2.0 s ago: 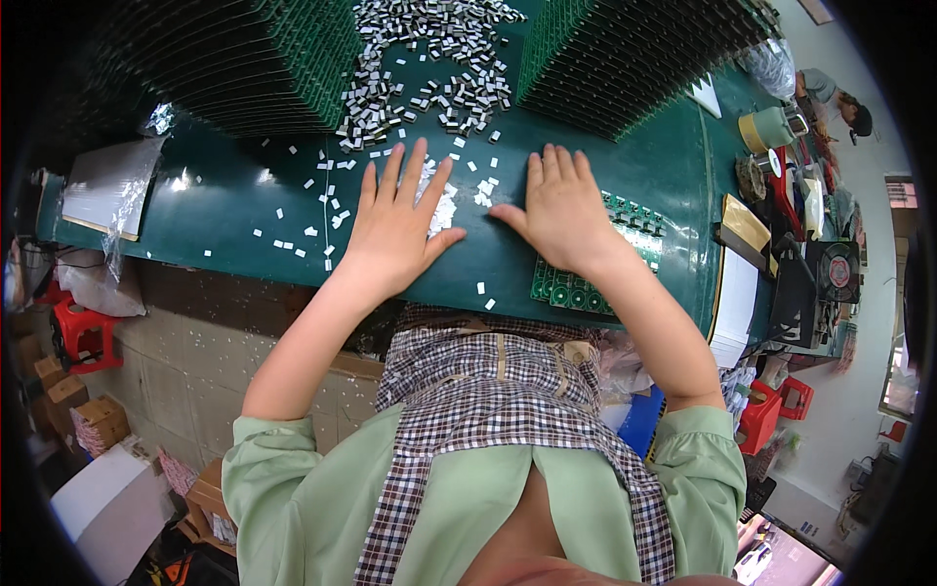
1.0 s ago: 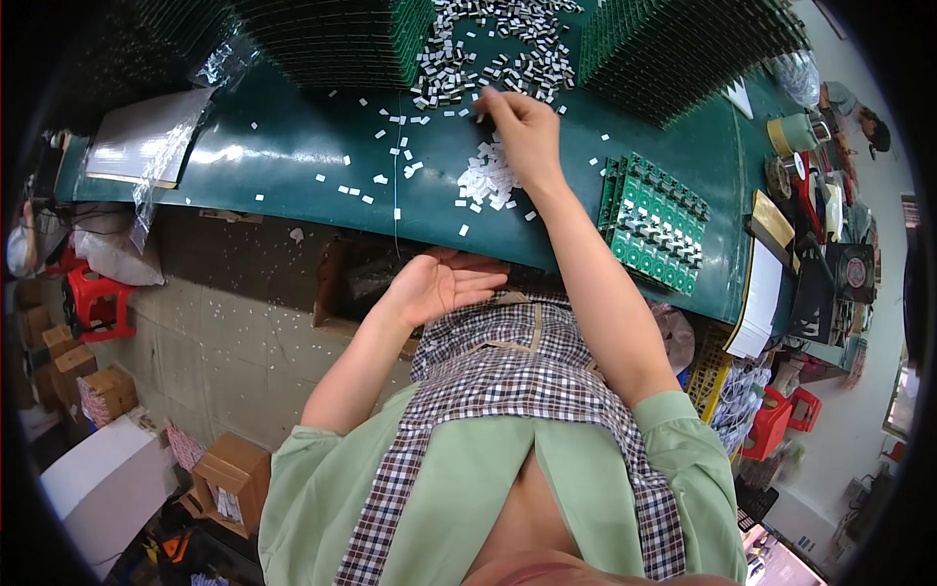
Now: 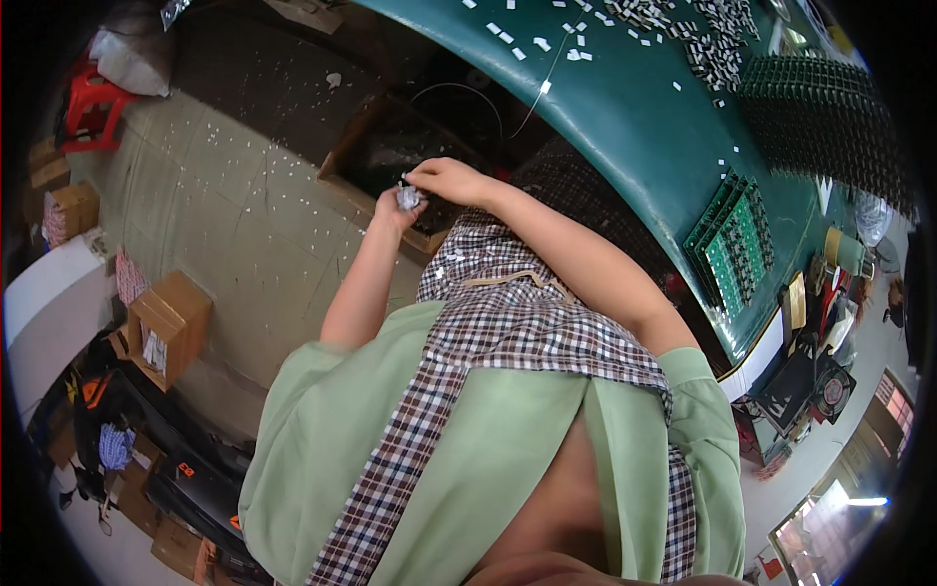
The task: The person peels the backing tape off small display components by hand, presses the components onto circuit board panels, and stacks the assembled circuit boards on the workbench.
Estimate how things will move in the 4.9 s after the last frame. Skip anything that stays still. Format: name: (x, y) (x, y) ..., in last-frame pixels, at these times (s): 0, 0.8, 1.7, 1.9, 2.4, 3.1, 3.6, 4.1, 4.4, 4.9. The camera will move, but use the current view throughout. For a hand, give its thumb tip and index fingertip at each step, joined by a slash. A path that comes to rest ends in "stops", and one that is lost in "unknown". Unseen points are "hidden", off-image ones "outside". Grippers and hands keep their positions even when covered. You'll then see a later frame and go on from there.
small black and white display component: hidden hidden hidden hidden (699, 103) (735, 260) (730, 265) (730, 253) (730, 249) (746, 207)
left hand: (401, 175)/(421, 173) (498, 192)/(500, 153) (606, 255)/(652, 239) (668, 119)/(678, 97) (693, 107)/(704, 98) (729, 266)/(729, 255) (717, 259)/(726, 249) (718, 251)/(728, 240) (716, 243)/(725, 235) (685, 79)/(700, 73)
right hand: (415, 176)/(418, 176) (477, 137)/(440, 135) (631, 244)/(623, 235) (642, 297)/(636, 297) (680, 393)/(679, 369) (724, 267)/(746, 260) (717, 268)/(734, 261) (723, 261)/(736, 253) (720, 259)/(737, 251) (746, 219)/(753, 212)

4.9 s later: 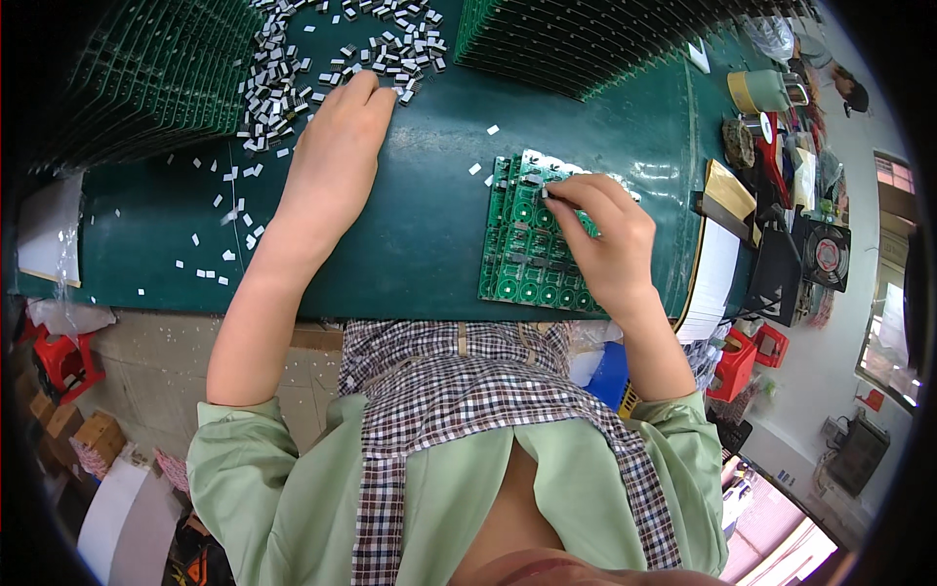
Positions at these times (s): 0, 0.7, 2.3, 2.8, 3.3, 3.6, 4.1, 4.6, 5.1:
small black and white display component: hidden hidden (535, 267) (555, 195) hidden hidden hidden (539, 198) (539, 198)
left hand: (375, 122)/(386, 97) (439, 198)/(442, 187) (515, 273)/(521, 254) (367, 109)/(378, 77) (398, 166)/(398, 151) (464, 194)/(442, 120) (535, 262)/(496, 188) (537, 262)/(489, 175) (546, 287)/(494, 194)
right hand: (556, 202)/(558, 188) (546, 203)/(544, 193) (529, 277)/(543, 260) (564, 209)/(563, 199) (564, 220)/(557, 208) (637, 226)/(658, 195) (629, 255)/(627, 212) (625, 228)/(623, 205) (658, 264)/(630, 215)

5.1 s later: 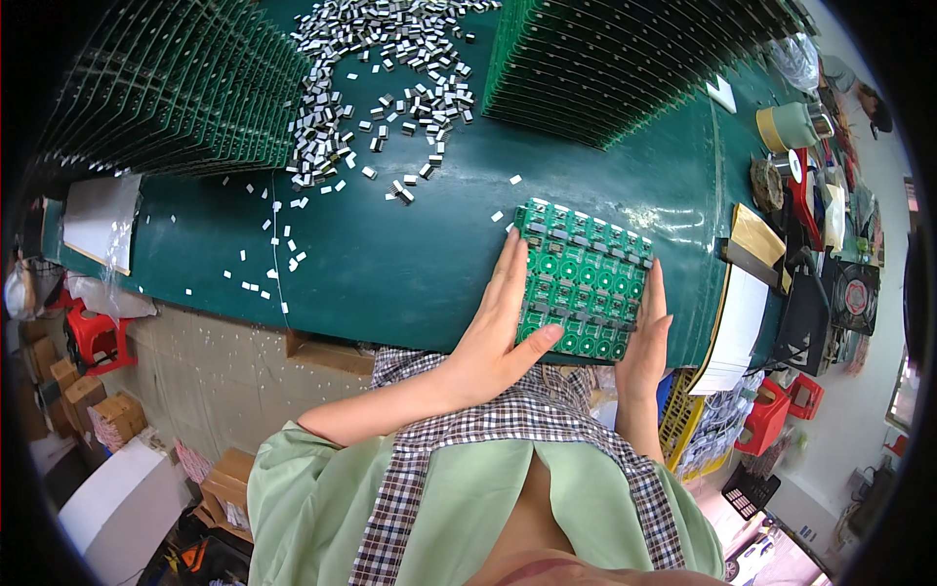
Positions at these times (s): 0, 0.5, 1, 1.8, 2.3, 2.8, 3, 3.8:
left hand: (557, 329)/(514, 239) (536, 337)/(502, 250) unknown
right hand: (672, 310)/(652, 262) (661, 316)/(656, 270) (661, 312)/(661, 266) (547, 345)/(555, 311) (542, 343)/(559, 322) (538, 346)/(561, 325) (539, 346)/(561, 325) (554, 339)/(565, 324)

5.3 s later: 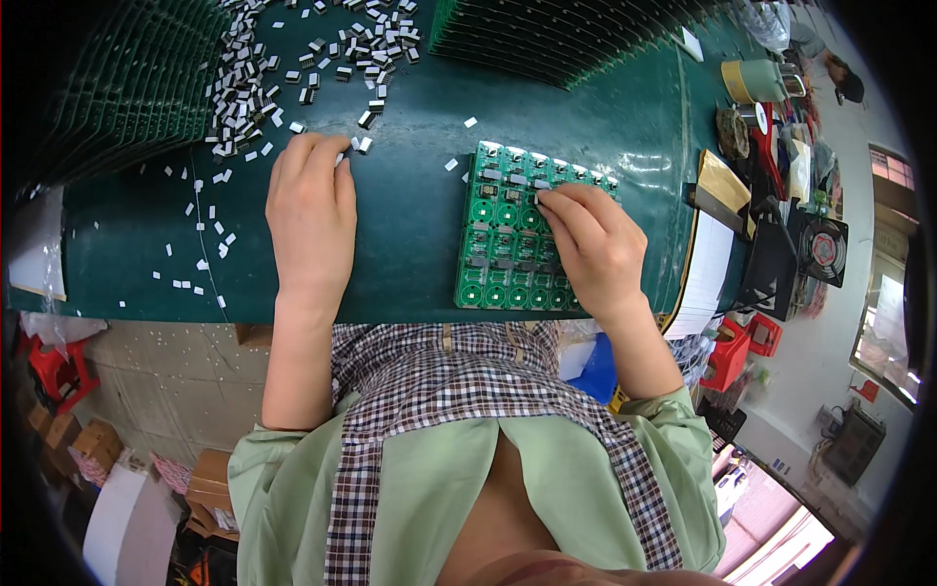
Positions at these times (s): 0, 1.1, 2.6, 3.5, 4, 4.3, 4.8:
small black and white display component: (340, 157) hidden (538, 287) (531, 283) (524, 286) (537, 273) (538, 286)
left hand: (340, 161)/(340, 140) (422, 205)/(414, 152) (510, 283)/(513, 274) (506, 282)/(519, 271) (497, 281)/(512, 266) (511, 279)/(525, 257) (511, 284)/(512, 273)
right hand: (549, 210)/(548, 194) (543, 223)/(544, 194) (524, 292)/(535, 267) (519, 280)/(535, 271) (520, 280)/(530, 273) (523, 272)/(539, 263) (521, 288)/(539, 269)

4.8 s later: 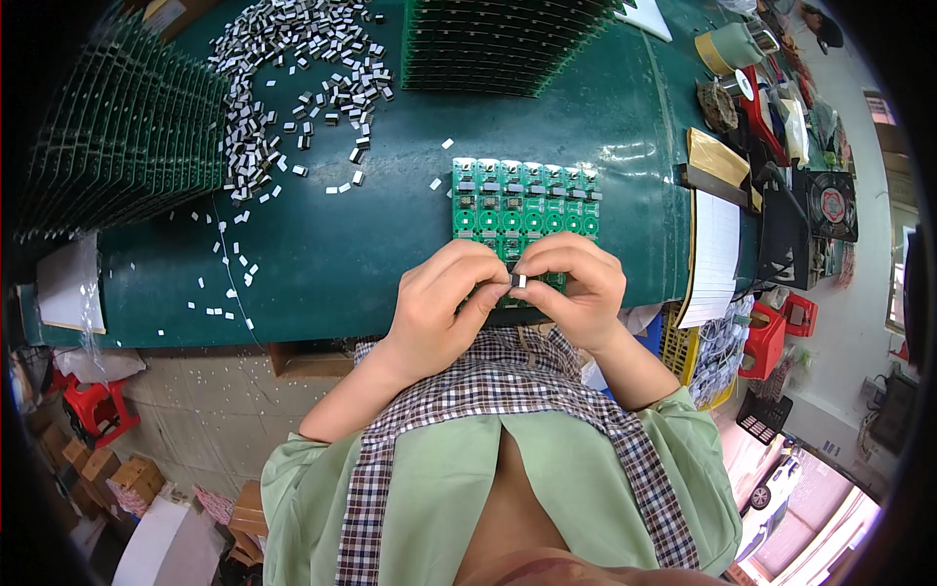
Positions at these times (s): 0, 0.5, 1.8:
small black and white display component: (518, 280) (525, 282) (544, 207)
left hand: (500, 283)/(497, 272) (507, 293)/(501, 281) (402, 205)/(391, 207)
right hand: (512, 287)/(525, 266) (519, 286)/(526, 267) (551, 216)/(550, 198)

